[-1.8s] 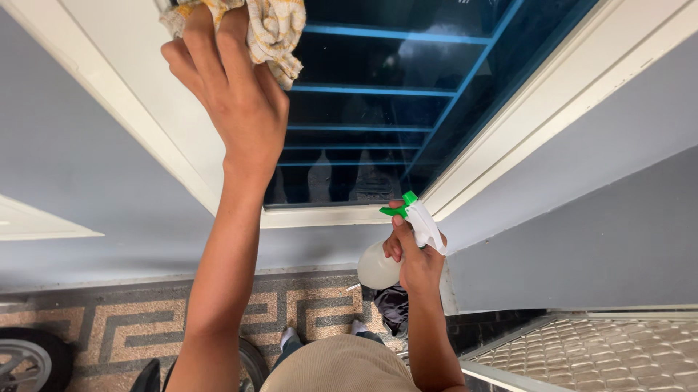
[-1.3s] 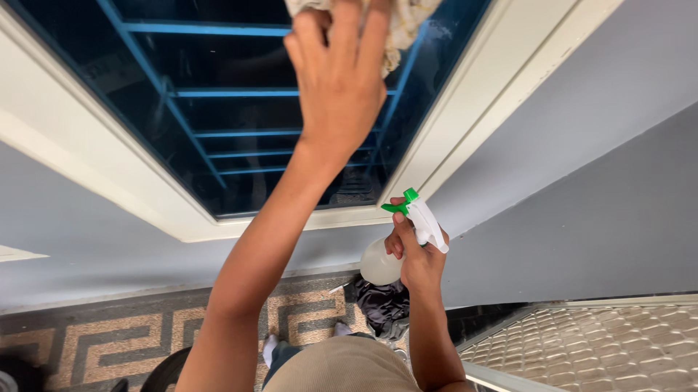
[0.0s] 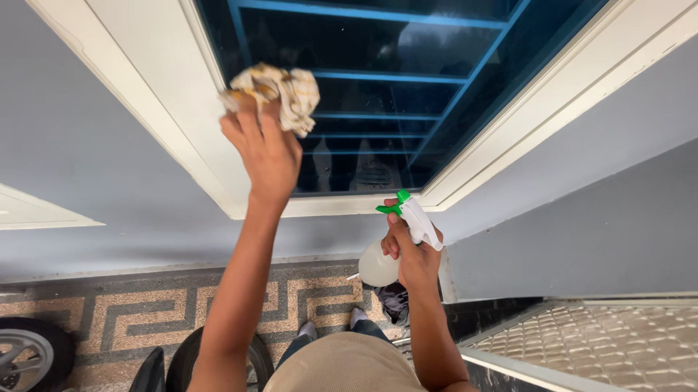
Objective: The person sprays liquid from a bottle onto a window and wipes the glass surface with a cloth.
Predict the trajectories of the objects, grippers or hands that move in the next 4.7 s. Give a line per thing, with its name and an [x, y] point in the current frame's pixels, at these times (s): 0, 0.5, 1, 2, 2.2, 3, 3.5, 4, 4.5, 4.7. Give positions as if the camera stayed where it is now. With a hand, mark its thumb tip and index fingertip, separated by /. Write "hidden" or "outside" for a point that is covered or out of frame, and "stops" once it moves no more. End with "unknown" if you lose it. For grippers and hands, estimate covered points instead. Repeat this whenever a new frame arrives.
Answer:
yellow-checked white cloth: [277, 94] [301, 41] [304, 180] [353, 36] [398, 33] [495, 115] [424, 182] [436, 139] [467, 58] [438, 122]
white spray bottle with green trigger: [397, 241] [384, 241] [379, 246] [394, 246] [408, 243] [533, 225] [550, 226] [536, 224] [515, 223] [508, 221]
left hand: [275, 125]/[275, 96] [280, 78]/[287, 34] [302, 192]/[303, 180] [322, 69]/[337, 18] [357, 53]/[385, 4] [481, 138]/[499, 120] [421, 193]/[427, 181] [429, 164]/[439, 140] [446, 99]/[474, 62] [428, 148]/[440, 126]
right hand: [392, 217]/[388, 205] [382, 217]/[379, 206] [375, 223]/[372, 212] [392, 223]/[388, 211] [406, 220]/[402, 208] [535, 202]/[526, 193] [548, 204]/[537, 196] [536, 202]/[525, 193] [513, 200]/[503, 191] [504, 199]/[495, 190]

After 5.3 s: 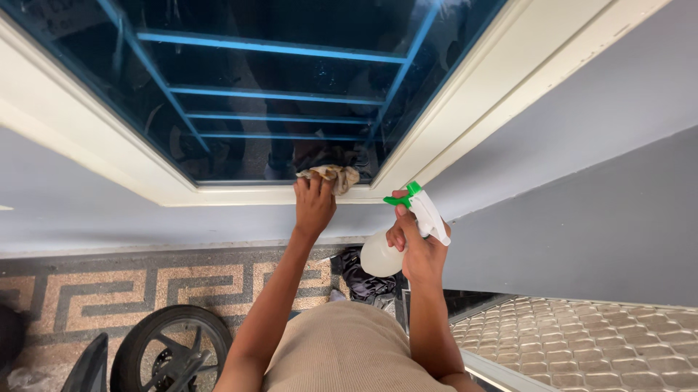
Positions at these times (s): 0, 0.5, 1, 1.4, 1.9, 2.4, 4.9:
yellow-checked white cloth: [330, 176] [369, 59] [306, 170] [259, 172] [181, 45] [157, 42] outside
white spray bottle with green trigger: [402, 231] [405, 230] [362, 225] [330, 229] [301, 231] [282, 237] [331, 239]
left hand: [327, 190]/[330, 174] [360, 100]/[368, 60] [300, 183]/[303, 168] [259, 191]/[257, 173] [192, 94]/[171, 43] [172, 88]/[146, 45] outside
right hand: [400, 208]/[396, 197] [402, 205]/[398, 195] [357, 203]/[355, 193] [326, 205]/[323, 194] [298, 206]/[297, 194] [276, 213]/[276, 200] [324, 214]/[320, 202]

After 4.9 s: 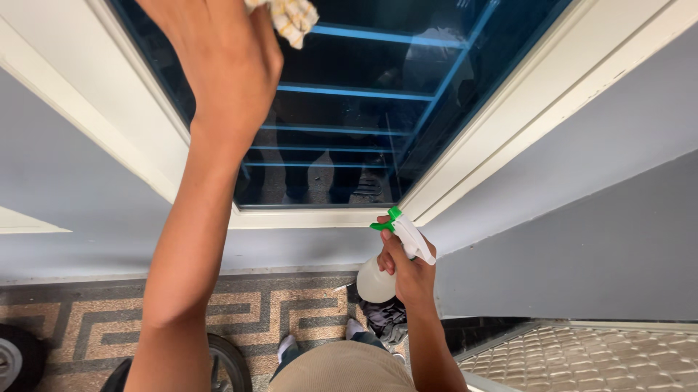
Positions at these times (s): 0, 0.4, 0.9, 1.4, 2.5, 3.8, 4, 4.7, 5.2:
yellow-checked white cloth: [287, 15] [227, 90] [242, 76] [270, 168] [311, 112] [431, 171] [428, 181] [432, 177] [411, 170]
white spray bottle with green trigger: [393, 257] [356, 267] [345, 273] [349, 277] [366, 278] [532, 252] [534, 251] [532, 249] [513, 248]
left hand: [236, 19]/outside [236, 120]/[220, 95] [244, 118]/[235, 86] [271, 184]/[265, 167] [305, 145]/[305, 114] [426, 186]/[436, 172] [424, 194]/[432, 178] [430, 192]/[435, 178] [409, 189]/[412, 171]
right hand: [386, 233]/[381, 222] [350, 243]/[347, 230] [340, 249]/[336, 235] [341, 254]/[338, 240] [359, 253]/[356, 239] [526, 232]/[516, 221] [528, 230]/[518, 220] [525, 230]/[516, 219] [504, 227]/[495, 217]

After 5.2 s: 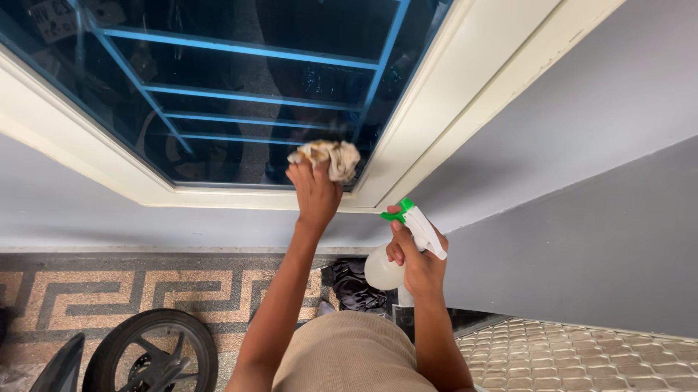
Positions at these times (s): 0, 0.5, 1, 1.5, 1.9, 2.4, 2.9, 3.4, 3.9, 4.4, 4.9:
yellow-checked white cloth: [327, 157] [227, 114] [221, 183] [162, 76] [209, 163] [210, 185] [154, 209] [153, 212] [171, 213] [94, 128] [201, 126]
white spray bottle with green trigger: [404, 246] [325, 244] [267, 242] [239, 236] [238, 238] [236, 246] [219, 249] [217, 258] [253, 266] [282, 264] [277, 252]
left hand: [328, 178]/[325, 158] [242, 138]/[221, 116] [222, 199]/[215, 182] [176, 122]/[144, 81] [214, 177]/[205, 163] [209, 201]/[203, 185] [161, 224]/[141, 209] [159, 226]/[139, 211] [179, 227]/[159, 212] [117, 149]/[49, 132] [205, 148]/[185, 127]
right hand: [395, 223]/[390, 212] [316, 222]/[313, 208] [260, 220]/[259, 206] [231, 212]/[233, 199] [230, 215]/[233, 201] [229, 221]/[234, 203] [217, 222]/[221, 216] [219, 231]/[223, 224] [259, 240]/[260, 231] [280, 239]/[282, 230] [269, 229]/[274, 219]

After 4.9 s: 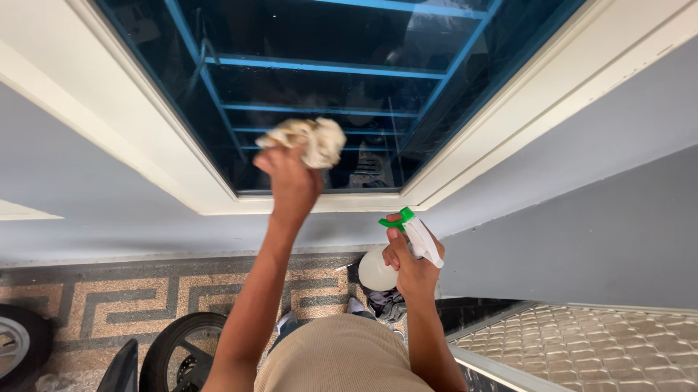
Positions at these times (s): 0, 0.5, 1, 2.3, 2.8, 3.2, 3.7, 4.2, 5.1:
yellow-checked white cloth: [305, 139] [264, 71] [282, 138] [448, 138] [420, 91] [332, 147] [246, 151] [292, 113] [465, 108]
white spray bottle with green trigger: [400, 250] [397, 247] [402, 245] [519, 243] [511, 240] [458, 231] [386, 235] [373, 235] [460, 239]
left hand: [305, 160]/[295, 141] [286, 116]/[254, 77] [289, 154]/[274, 135] [447, 154]/[450, 136] [419, 116]/[413, 91] [339, 160]/[324, 142] [263, 160]/[244, 144] [301, 142]/[280, 119] [452, 129]/[468, 110]
right hand: [392, 230]/[389, 220] [393, 225]/[388, 216] [399, 221]/[395, 214] [518, 222]/[505, 216] [506, 219]/[494, 213] [456, 209]/[445, 203] [383, 212]/[376, 205] [372, 211]/[367, 204] [462, 215]/[453, 209]

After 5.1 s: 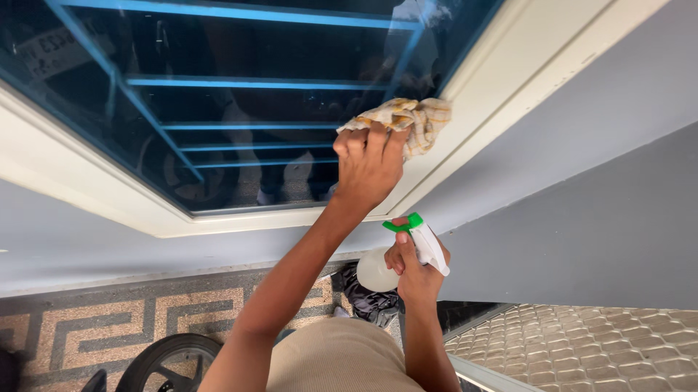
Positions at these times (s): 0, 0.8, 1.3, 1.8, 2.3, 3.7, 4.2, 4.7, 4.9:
yellow-checked white cloth: [401, 121] [349, 176] [298, 187] [293, 168] [280, 159] [276, 142] [206, 123] [234, 75] [149, 113]
white spray bottle with green trigger: [400, 255] [399, 249] [340, 261] [318, 252] [307, 245] [174, 269] [145, 266] [86, 272] [79, 274]
left hand: [392, 142]/[402, 124] [346, 205]/[339, 176] [295, 224]/[298, 196] [295, 261]/[259, 215] [313, 288]/[303, 241] [197, 259]/[149, 231] [165, 255]/[134, 216] [104, 254]/[77, 222] [97, 255]/[69, 224]
right hand: [401, 231]/[394, 224] [373, 249]/[386, 199] [309, 259]/[322, 204] [301, 238]/[321, 191] [280, 251]/[310, 183] [266, 152]/[291, 136] [193, 134]/[220, 120] [218, 85]/[251, 77] [140, 120]/[159, 110]

